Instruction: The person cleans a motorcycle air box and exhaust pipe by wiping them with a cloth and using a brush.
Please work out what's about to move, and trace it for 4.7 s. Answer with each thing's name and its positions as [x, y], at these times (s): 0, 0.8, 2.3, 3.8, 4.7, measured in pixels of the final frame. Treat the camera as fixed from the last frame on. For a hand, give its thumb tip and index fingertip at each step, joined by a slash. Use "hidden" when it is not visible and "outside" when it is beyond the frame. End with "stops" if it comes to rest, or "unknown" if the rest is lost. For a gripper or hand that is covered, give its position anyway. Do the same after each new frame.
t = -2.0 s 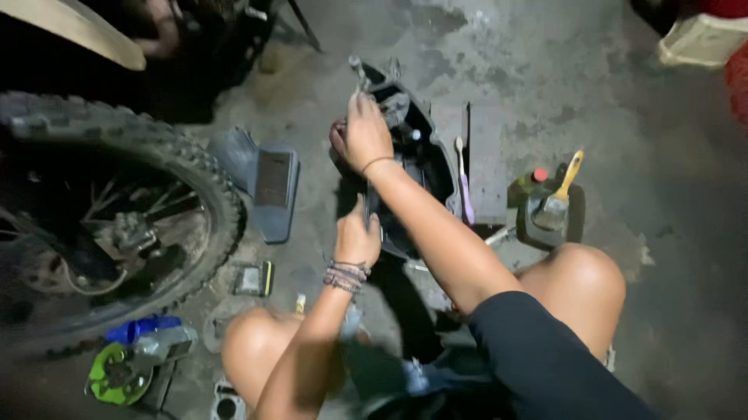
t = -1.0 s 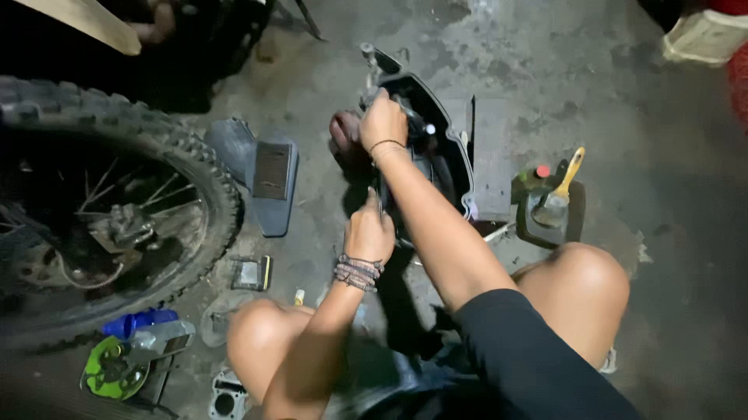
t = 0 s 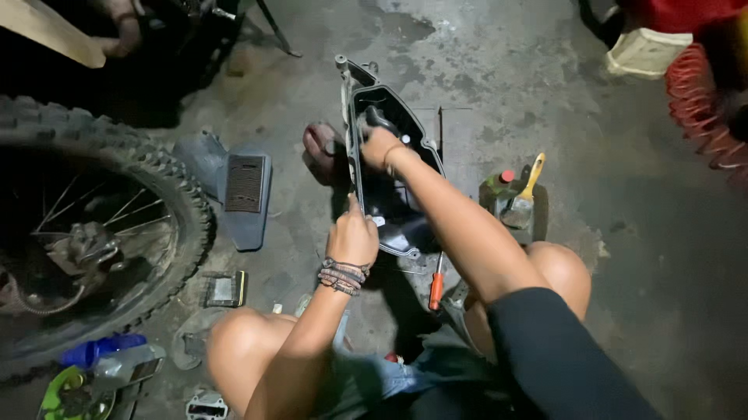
dirty gray cloth: [363, 128] [361, 134] [372, 170] [372, 70] [365, 79]
right hand: [360, 149]/[359, 145] [361, 156]/[359, 130] [381, 182]/[387, 174] [360, 65]/[358, 58] [363, 102]/[369, 109]

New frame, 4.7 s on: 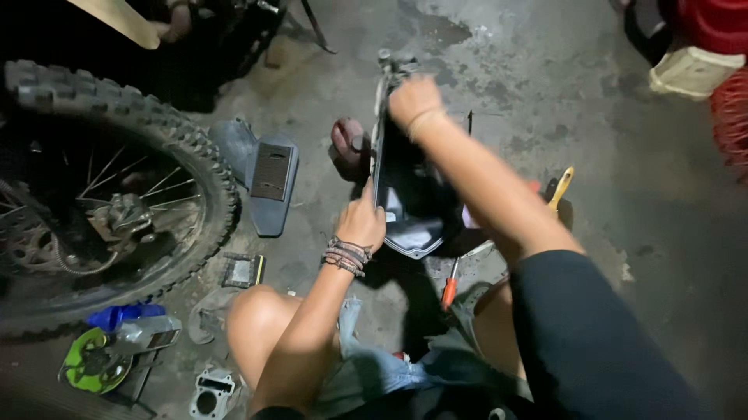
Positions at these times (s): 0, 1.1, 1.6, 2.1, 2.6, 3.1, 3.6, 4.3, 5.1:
dirty gray cloth: [400, 77] [417, 194] [400, 160] [382, 121] [394, 201] [391, 214] [388, 227] [401, 224] [435, 228]
left hand: [376, 208]/[371, 176] [382, 198]/[370, 178] [376, 196]/[371, 179] [379, 196]/[374, 180] [382, 197]/[375, 179] [375, 190]/[372, 184] [373, 192]/[371, 187] [379, 189]/[378, 184] [385, 190]/[377, 188]
right hand: [396, 99]/[401, 107] [436, 199]/[439, 198] [412, 185]/[417, 180] [377, 115]/[387, 109] [384, 210]/[390, 207] [401, 208]/[406, 211] [392, 222]/[398, 214] [395, 218]/[397, 224] [439, 258]/[432, 253]

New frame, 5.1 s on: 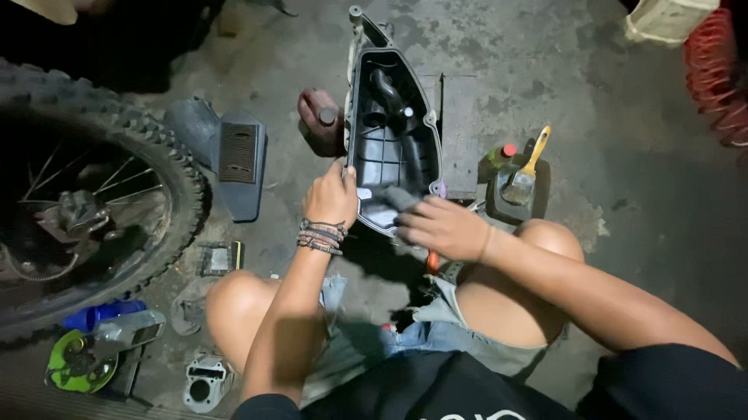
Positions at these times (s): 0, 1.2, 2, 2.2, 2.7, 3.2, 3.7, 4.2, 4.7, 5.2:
dirty gray cloth: [404, 208] [439, 170] [422, 119] [425, 93] [449, 94] [439, 131] [447, 166] [449, 177] [442, 198] [456, 202]
left hand: [349, 171]/[343, 168] [354, 172]/[347, 157] [357, 180]/[343, 148] [354, 177]/[341, 148] [358, 178]/[345, 149] [356, 178]/[343, 150] [356, 175]/[344, 147] [359, 175]/[350, 150] stops
right hand: [411, 238]/[403, 234] [445, 180]/[449, 169] [424, 105]/[437, 107] [434, 70]/[443, 68] [442, 79]/[471, 70] [425, 131]/[449, 110] [434, 168]/[442, 154] [432, 174]/[454, 165] [437, 201]/[441, 196] [480, 211]/[467, 195]

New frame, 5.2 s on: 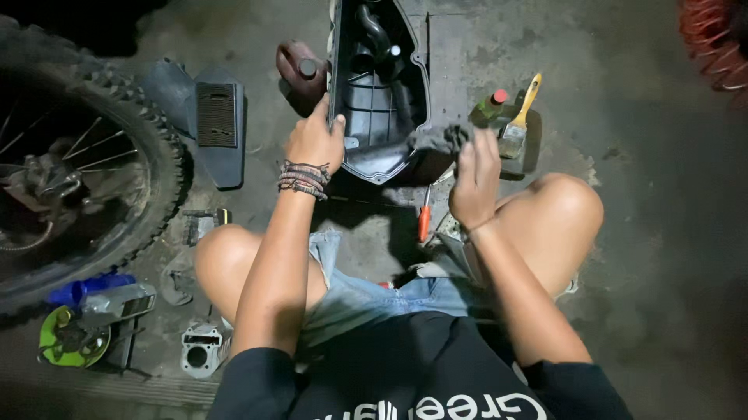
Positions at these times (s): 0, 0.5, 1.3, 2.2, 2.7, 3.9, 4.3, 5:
dirty gray cloth: [444, 139] [378, 167] [379, 157] [414, 43] outside outside [358, 5] outside
right hand: [469, 145]/[455, 133] [374, 192]/[369, 175] [383, 188]/[381, 168] [417, 35]/[418, 27] outside outside [363, 29]/[362, 26] [379, 17]/[377, 11]

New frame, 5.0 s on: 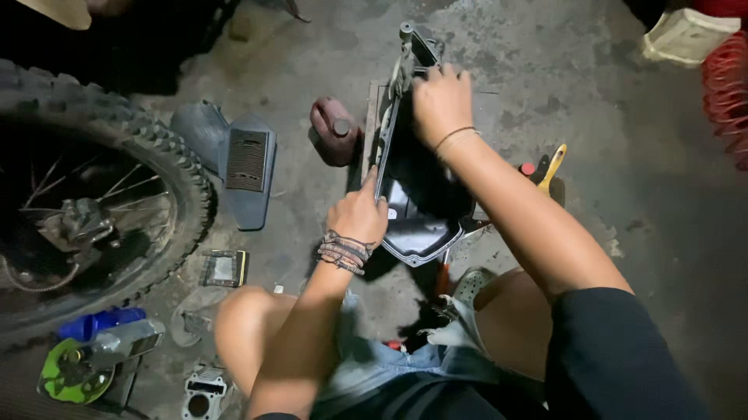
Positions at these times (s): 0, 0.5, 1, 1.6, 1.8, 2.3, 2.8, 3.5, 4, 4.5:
dirty gray cloth: [416, 79] [453, 80] [416, 90] [415, 104] [414, 98] [413, 110] [412, 111] [410, 157] [401, 184] [396, 194]
right hand: [422, 99]/[419, 93] [462, 52]/[460, 54] [404, 116]/[419, 95] [402, 153]/[399, 131] [408, 138]/[402, 118] [406, 158]/[406, 139] [407, 157]/[407, 140] [414, 202]/[414, 182] [396, 196]/[397, 193] [412, 218]/[412, 213]

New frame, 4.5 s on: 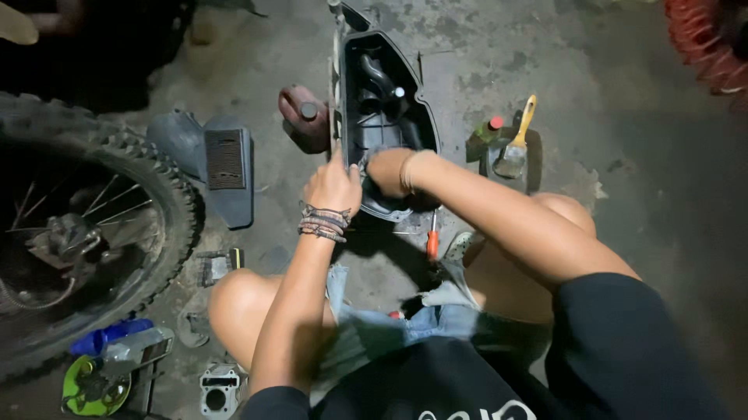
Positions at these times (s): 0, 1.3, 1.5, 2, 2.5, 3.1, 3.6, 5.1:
black plastic air box: [387, 121] [393, 127] [391, 127] [393, 125] [376, 123] [376, 134] [372, 129] [356, 129]
dirty gray cloth: [368, 166] [376, 179] [372, 198] [400, 217] [438, 84] [399, 171] [426, 142] [389, 117]
left hand: [353, 168]/[337, 145] [353, 158]/[345, 154] [353, 159]/[345, 153] [354, 158]/[345, 149] [333, 151]/[326, 140] [335, 149]/[326, 151] [329, 155]/[321, 152] [326, 157]/[316, 152]
right hand: [387, 186]/[388, 181] [385, 180]/[382, 178] [390, 211]/[378, 210] [396, 219]/[398, 216] [452, 67]/[463, 87] [411, 202]/[402, 182] [443, 131]/[447, 128] [378, 130]/[395, 114]

